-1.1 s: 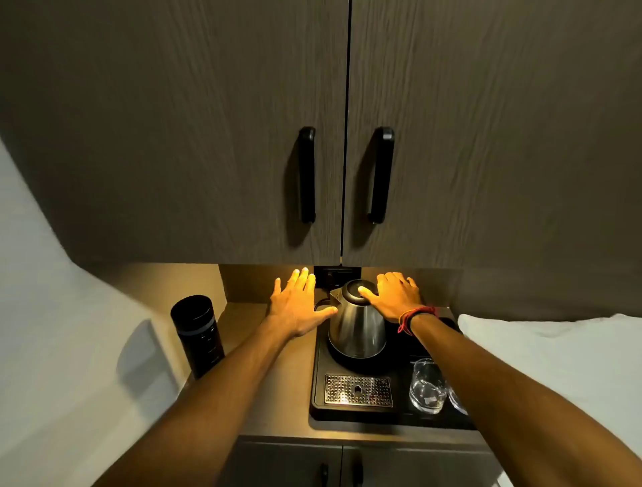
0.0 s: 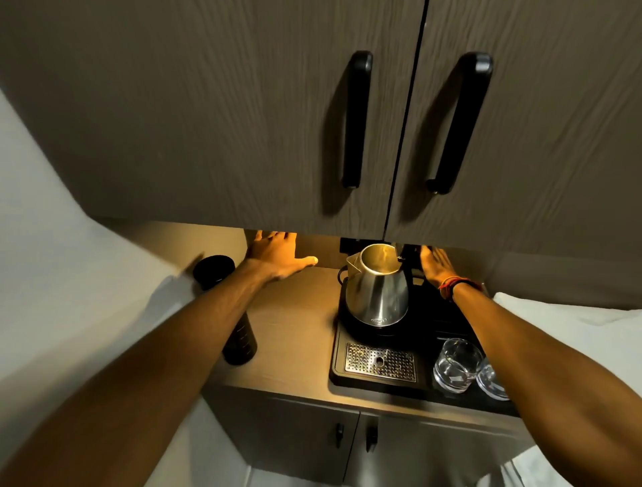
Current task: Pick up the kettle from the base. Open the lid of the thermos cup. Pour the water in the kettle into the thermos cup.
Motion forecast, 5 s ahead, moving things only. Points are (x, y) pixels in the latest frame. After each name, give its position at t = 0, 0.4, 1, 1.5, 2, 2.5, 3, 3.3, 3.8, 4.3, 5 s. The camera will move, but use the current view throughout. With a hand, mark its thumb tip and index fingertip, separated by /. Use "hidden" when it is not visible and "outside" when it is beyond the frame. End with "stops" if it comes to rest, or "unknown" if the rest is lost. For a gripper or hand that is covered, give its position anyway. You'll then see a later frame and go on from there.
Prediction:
stainless steel electric kettle: (376, 288) (312, 295) (291, 304) stops
black thermos cup: (231, 321) (231, 321) (231, 321) (231, 321) (231, 321) (227, 318) (236, 310) (241, 303) (245, 286) stops
round black thermos lid: (214, 271) (214, 271) (215, 264) (295, 358) (286, 360) stops
left hand: (315, 257)/(290, 229) (267, 270)/(248, 238) (236, 257)/(204, 249) (302, 368)/(289, 344) (267, 268)/(230, 250) (251, 308)/(224, 289) (266, 296)/(241, 277) (266, 299)/(240, 278) (261, 302)/(239, 276) stops
right hand: (417, 242)/(415, 251) (346, 267)/(344, 253) (311, 265)/(314, 268) (321, 271)/(322, 251) (318, 265)/(317, 246) (320, 274)/(315, 249) (322, 276)/(317, 250) (323, 279)/(315, 251) (324, 280)/(316, 251) (326, 283)/(315, 252) (323, 277)/(316, 251)

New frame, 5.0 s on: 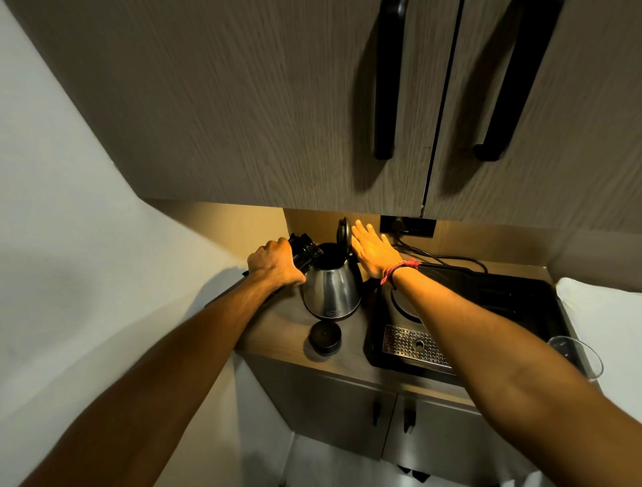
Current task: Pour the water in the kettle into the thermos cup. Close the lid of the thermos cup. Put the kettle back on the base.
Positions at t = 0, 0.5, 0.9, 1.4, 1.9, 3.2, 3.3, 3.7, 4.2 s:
stainless steel electric kettle: (331, 283) (331, 283) (331, 283) (331, 283) (331, 283) (331, 283) (333, 286) (339, 281) (409, 266)
black thermos cup: (285, 262) (288, 288) (274, 290) (271, 290) (268, 294) (268, 287) stops
round black thermos lid: (324, 337) (324, 337) (324, 337) (324, 337) (292, 265) (257, 251) stops
left hand: (297, 280)/(282, 254) (315, 274)/(292, 254) (294, 278)/(264, 261) (292, 293)/(261, 272) (281, 304)/(260, 283) (349, 296)/(334, 274) (349, 286)/(330, 249) (349, 281)/(322, 242) (433, 264)/(402, 241)
right hand: (362, 256)/(355, 230) (340, 241)/(343, 229) (318, 253)/(318, 233) (306, 303)/(313, 285) (279, 279)/(288, 243) (347, 267)/(356, 244) (352, 271)/(357, 252) (367, 251)/(371, 250) (448, 240)/(449, 243)

